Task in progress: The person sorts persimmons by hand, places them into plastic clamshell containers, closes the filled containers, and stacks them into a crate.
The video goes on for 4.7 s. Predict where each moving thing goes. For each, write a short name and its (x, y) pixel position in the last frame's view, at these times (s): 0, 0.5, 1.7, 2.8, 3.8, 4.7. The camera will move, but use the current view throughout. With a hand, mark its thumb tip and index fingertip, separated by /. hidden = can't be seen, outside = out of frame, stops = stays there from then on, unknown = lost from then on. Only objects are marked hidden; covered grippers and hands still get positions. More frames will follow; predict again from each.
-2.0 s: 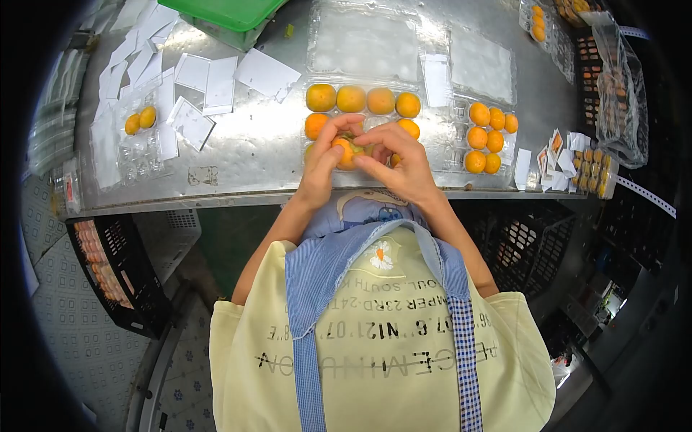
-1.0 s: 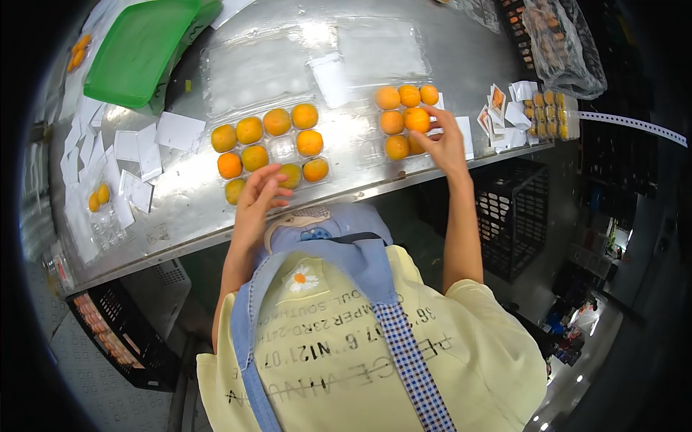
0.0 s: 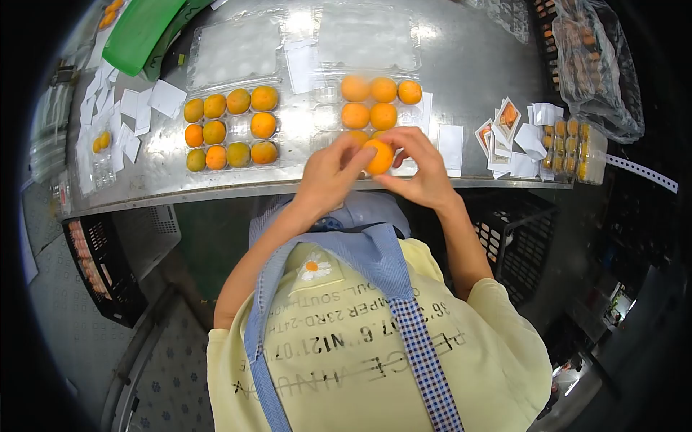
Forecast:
small orange persimmon: (376, 157) (414, 149) (405, 144) stops
deep orange persimmon: (195, 135) (195, 135) (195, 135) (216, 150) (222, 143) (227, 147)
left hand: (362, 151)/(357, 155) (280, 146)/(277, 142) (182, 152)/(175, 145) (196, 168)/(184, 136) (198, 154)/(195, 131) (185, 139)/(210, 151)
right hand: (381, 173)/(385, 137) (417, 159)/(421, 138) (256, 158)/(263, 157) (196, 156)/(202, 136) (214, 131)/(215, 129) (205, 164)/(208, 130)

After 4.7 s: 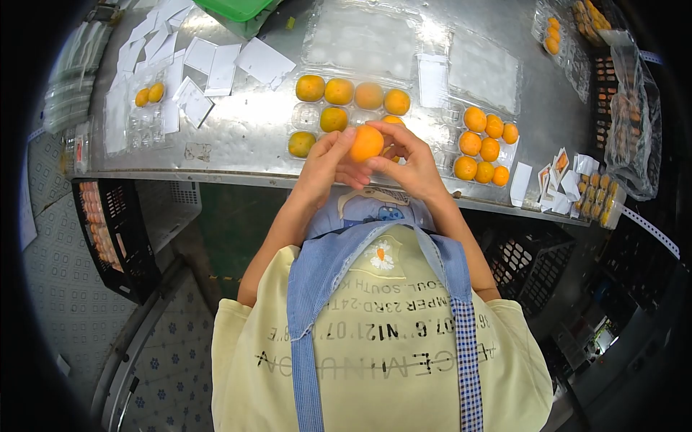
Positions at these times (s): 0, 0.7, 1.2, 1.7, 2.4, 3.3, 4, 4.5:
deep orange persimmon: (365, 143) (356, 140) (368, 139) (368, 138) (384, 145) (517, 157) (507, 154) (508, 156)
left hand: (348, 127)/(363, 146) (330, 117)/(366, 140) (345, 124)/(374, 136) (367, 138)/(364, 125) (391, 161)/(381, 122) (399, 144)/(397, 133) (368, 134)/(367, 123) (336, 129)/(336, 120)
right hand: (369, 162)/(371, 124) (395, 132)/(380, 144) (399, 133)/(390, 128) (399, 134)/(389, 129) (395, 168)/(399, 126) (513, 163)/(527, 154) (502, 158)/(514, 150) (502, 159)/(516, 152)

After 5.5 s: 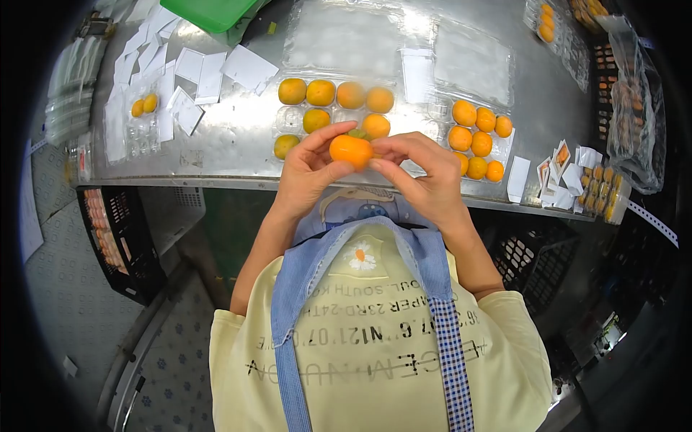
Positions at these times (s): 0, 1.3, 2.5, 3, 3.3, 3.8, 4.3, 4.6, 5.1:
yellow-orange persimmon: (376, 126) (376, 126) (376, 126) (376, 129) (373, 128) (362, 136) (355, 141) (354, 144) (356, 147)
left hand: (354, 167)/(352, 125) (350, 144)/(358, 125) (247, 149)/(258, 150) (262, 136)/(272, 137) (282, 135)/(293, 138) (352, 159)/(343, 123) (349, 163)/(338, 128) (352, 162)/(341, 130) (353, 162)/(350, 130)
right hand: (379, 163)/(381, 142) (377, 149)/(375, 138) (397, 123)/(401, 108) (373, 138)/(385, 113) (377, 144)/(387, 119) (372, 147)/(370, 123) (359, 152)/(354, 123) (361, 152)/(354, 126) (373, 122)/(356, 131)

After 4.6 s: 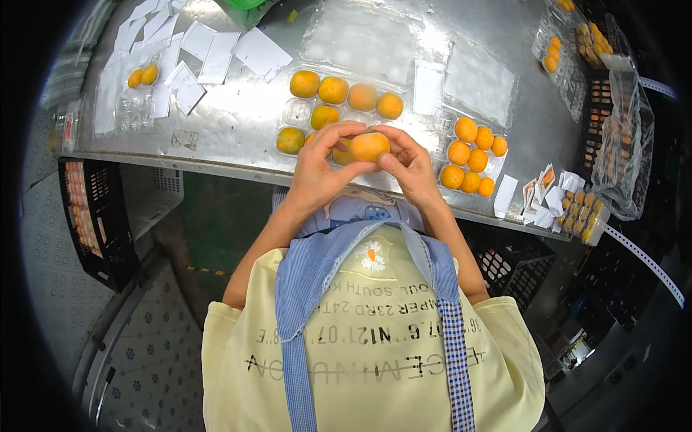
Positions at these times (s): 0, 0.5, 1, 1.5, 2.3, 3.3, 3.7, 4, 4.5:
yellow-orange persimmon: (370, 147) (370, 150) (363, 145) (369, 154) (432, 147) (441, 144) stops
orange persimmon with green calyx: (310, 140) (310, 140) (310, 140) (310, 140) (310, 140) (310, 140) (311, 150) (323, 147) (347, 151)
left hand: (370, 164)/(364, 131) (368, 164)/(368, 132) (357, 144)/(360, 131) (359, 139)/(367, 139) (339, 134)/(343, 128) (275, 134)/(276, 125) (275, 140)/(275, 132) (324, 155)/(324, 127) (352, 173)/(344, 131)
right hand: (380, 156)/(374, 129) (394, 128)/(372, 134) (372, 157)/(376, 126) (376, 173)/(379, 136) (447, 160)/(457, 139) (335, 165)/(327, 139) (319, 161)/(313, 134) (336, 168)/(340, 126) (346, 159)/(351, 133)

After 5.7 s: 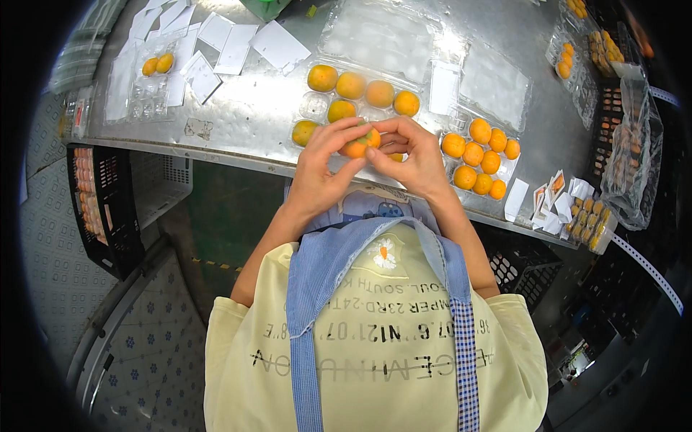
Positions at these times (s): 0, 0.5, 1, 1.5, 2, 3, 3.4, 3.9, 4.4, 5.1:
orange persimmon with green calyx: (361, 141) (361, 141) (361, 140) (371, 135) (467, 156) hidden hidden hidden hidden hidden
left hand: (363, 161)/(368, 128) (362, 159)/(369, 126) (362, 157)/(365, 126) (364, 143)/(362, 125) (421, 145)/(413, 122) (337, 176)/(332, 168) (322, 188)/(317, 180) (208, 126)/(198, 121) (170, 62)/(158, 56) (164, 55)/(154, 57)
right hand: (370, 152)/(374, 130) (374, 150)/(373, 127) (384, 140)/(376, 125) (387, 142)/(377, 118) (483, 158)/(466, 137) (636, 188)/(636, 187) (630, 200)/(642, 204) (550, 182)/(542, 186) (421, 171)/(419, 179) (372, 153)/(376, 159)

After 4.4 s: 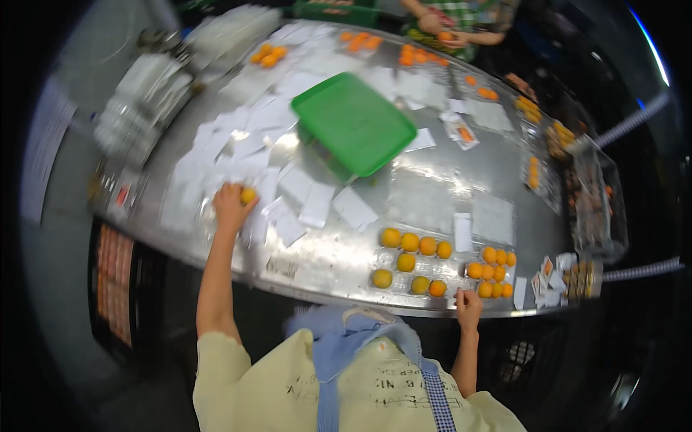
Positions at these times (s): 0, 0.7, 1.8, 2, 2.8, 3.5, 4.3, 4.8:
yellow persimmon: (248, 195) (250, 191) (253, 182) (338, 230) (456, 274) (441, 267) stops
yellow persimmon: hidden hidden (250, 198) (336, 249) (376, 266) (406, 272) (429, 264) (423, 264)
left hand: (258, 199)/(244, 187) (253, 190)/(240, 187) (246, 176)/(253, 181) (325, 212)/(347, 227) (380, 266)/(381, 252) (407, 277)/(402, 263) (362, 257)/(360, 253) (261, 236)/(252, 231)
right hand: (460, 292)/(459, 297) (434, 286)/(436, 290) (427, 275)/(427, 278) (376, 267)/(389, 239) (454, 283)/(467, 268) (428, 286)/(433, 261) (426, 270)/(436, 259) (433, 268)/(440, 256)

